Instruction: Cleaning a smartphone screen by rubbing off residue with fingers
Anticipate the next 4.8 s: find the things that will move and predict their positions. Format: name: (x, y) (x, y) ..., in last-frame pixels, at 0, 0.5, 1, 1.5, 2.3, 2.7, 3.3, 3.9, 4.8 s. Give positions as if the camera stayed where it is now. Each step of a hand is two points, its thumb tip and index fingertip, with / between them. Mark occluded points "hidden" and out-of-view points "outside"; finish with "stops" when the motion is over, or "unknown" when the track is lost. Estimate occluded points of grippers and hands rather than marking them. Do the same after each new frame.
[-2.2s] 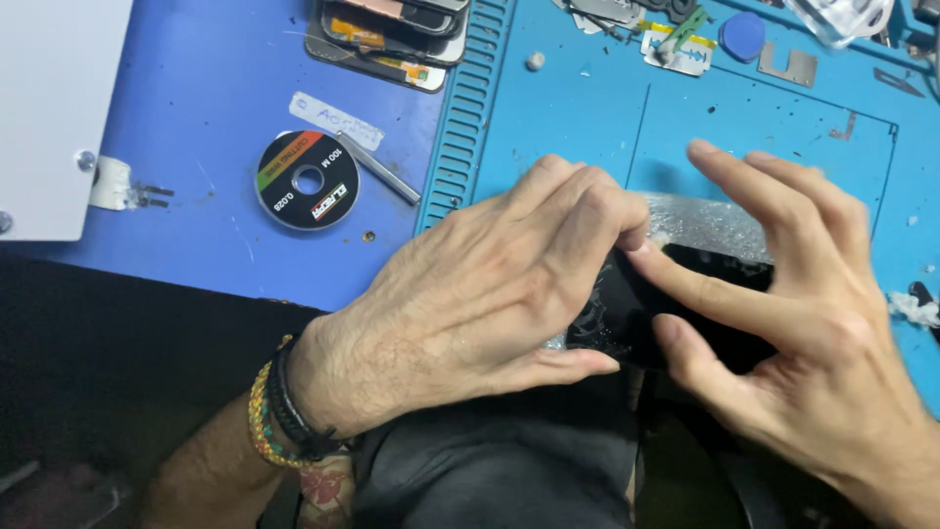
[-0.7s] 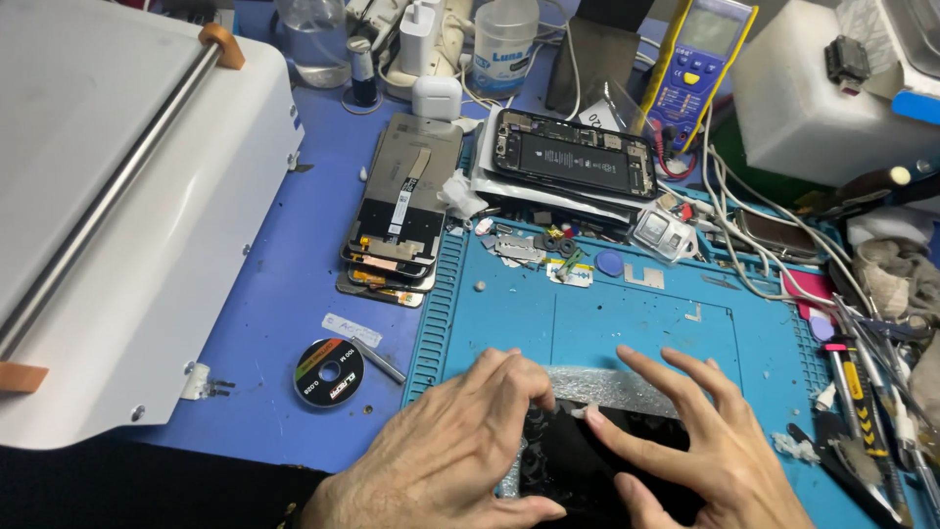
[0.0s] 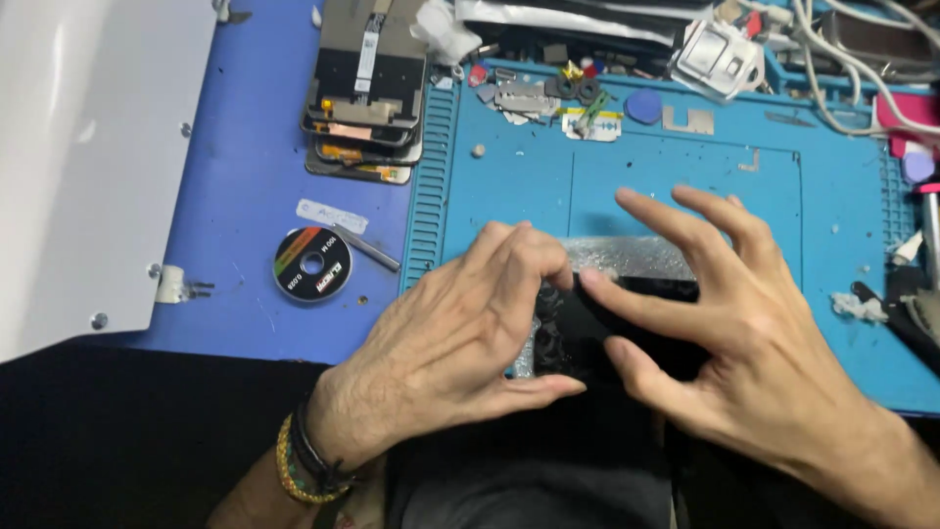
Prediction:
small whitish lump of adhesive residue: (607, 288) (604, 286) (609, 296) (609, 315) hidden hidden (577, 290) (586, 292) (585, 285)
left hand: (579, 387)/(554, 277) (581, 384)/(539, 288) (573, 394)/(537, 287) (570, 392)/(535, 283) (561, 380)/(533, 270) (566, 389)/(537, 275) (572, 387)/(539, 273) (572, 393)/(536, 272) (571, 386)/(540, 281)
right hand: (613, 347)/(581, 285) (643, 351)/(606, 293) (657, 361)/(610, 313) (612, 328)/(612, 293) (564, 332)/(555, 256) (586, 355)/(574, 271) (608, 350)/(585, 281) (622, 352)/(596, 285) (613, 350)/(595, 280)

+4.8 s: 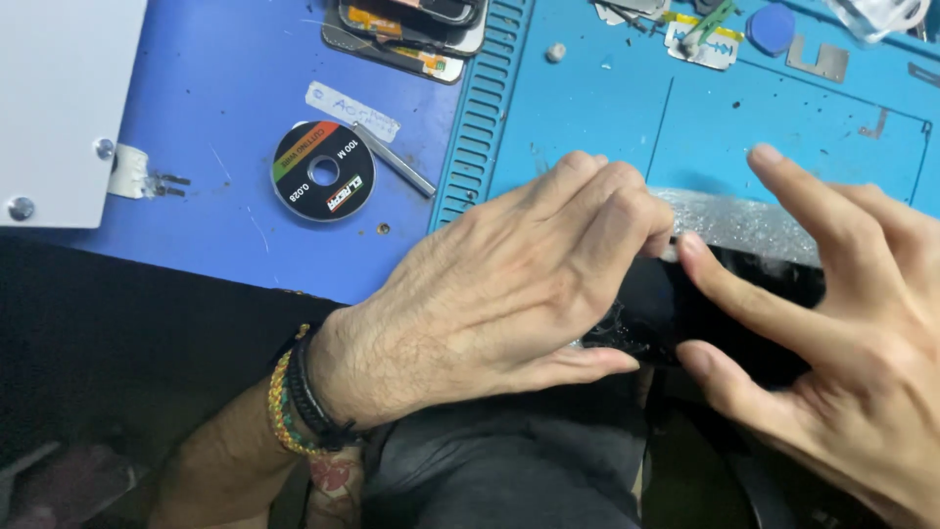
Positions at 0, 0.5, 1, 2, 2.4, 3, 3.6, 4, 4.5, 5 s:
small whitish lump of adhesive residue: (670, 253) (670, 251) hidden hidden hidden hidden hidden hidden (631, 266) (651, 273)
left hand: (630, 371)/(639, 243) (631, 374)/(642, 239) (630, 367)/(650, 236) (629, 369)/(638, 249) (624, 369)/(634, 240) (623, 357)/(632, 249) (617, 350)/(633, 247) (635, 372)/(632, 243) (631, 370)/(635, 248) (628, 367)/(632, 253)
right hand: (688, 336)/(687, 249) (701, 331)/(688, 249) (675, 328)/(662, 248) (654, 324)/(643, 239) (663, 324)/(654, 251) (635, 307)/(643, 237) (620, 326)/(648, 244) (638, 343)/(653, 257) (622, 367)/(647, 275) (645, 269)/(669, 251)

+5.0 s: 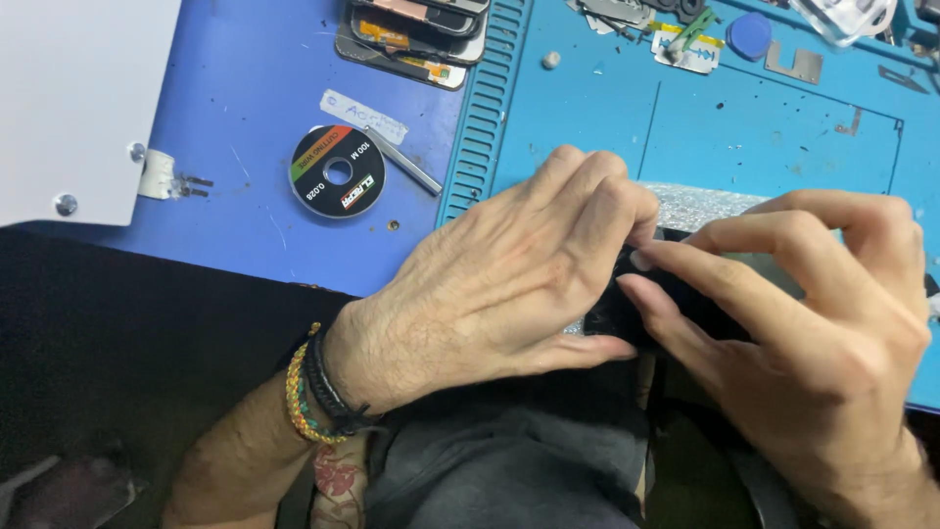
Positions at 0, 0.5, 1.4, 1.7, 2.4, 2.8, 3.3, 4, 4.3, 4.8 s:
small whitish lump of adhesive residue: (640, 260) (635, 245) hidden hidden hidden hidden hidden hidden (634, 242) (632, 258)
left hand: (623, 350)/(622, 239) (627, 361)/(624, 227) (624, 355)/(622, 229) (634, 359)/(625, 227) (622, 344)/(634, 216) (627, 353)/(631, 229) (626, 357)/(634, 221) (630, 338)/(628, 230) (627, 355)/(630, 231) (649, 351)/(630, 235)
right hand: (635, 257)/(656, 239) (670, 234)/(650, 227) (638, 313)/(639, 235) (644, 324)/(647, 240) (644, 304)/(647, 221) (650, 308)/(642, 241) (657, 300)/(650, 235) (642, 311)/(643, 233) (656, 317)/(648, 247) (664, 317)/(668, 254)

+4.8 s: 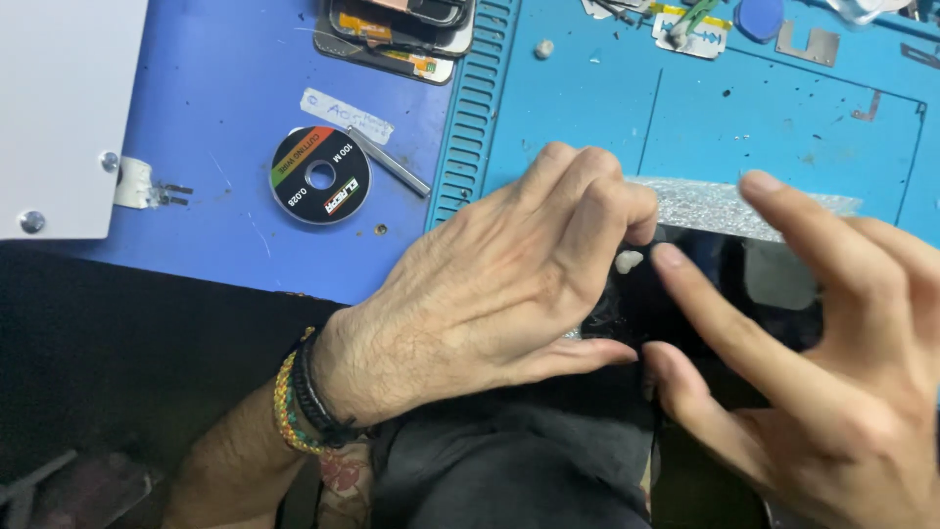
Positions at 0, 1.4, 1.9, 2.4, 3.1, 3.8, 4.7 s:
small whitish lump of adhesive residue: (629, 262) hidden hidden hidden (617, 263) (641, 282) hidden
left hand: (647, 358)/(624, 240) (623, 356)/(624, 232) (618, 344)/(625, 233) (621, 338)/(626, 231) (628, 358)/(622, 231) (625, 370)/(620, 227) (622, 368)/(620, 224)
right hand: (663, 322)/(668, 257) (626, 337)/(612, 244) (609, 330)/(612, 240) (609, 322)/(611, 235) (658, 364)/(651, 274) (721, 393)/(688, 302) (638, 364)/(627, 273)

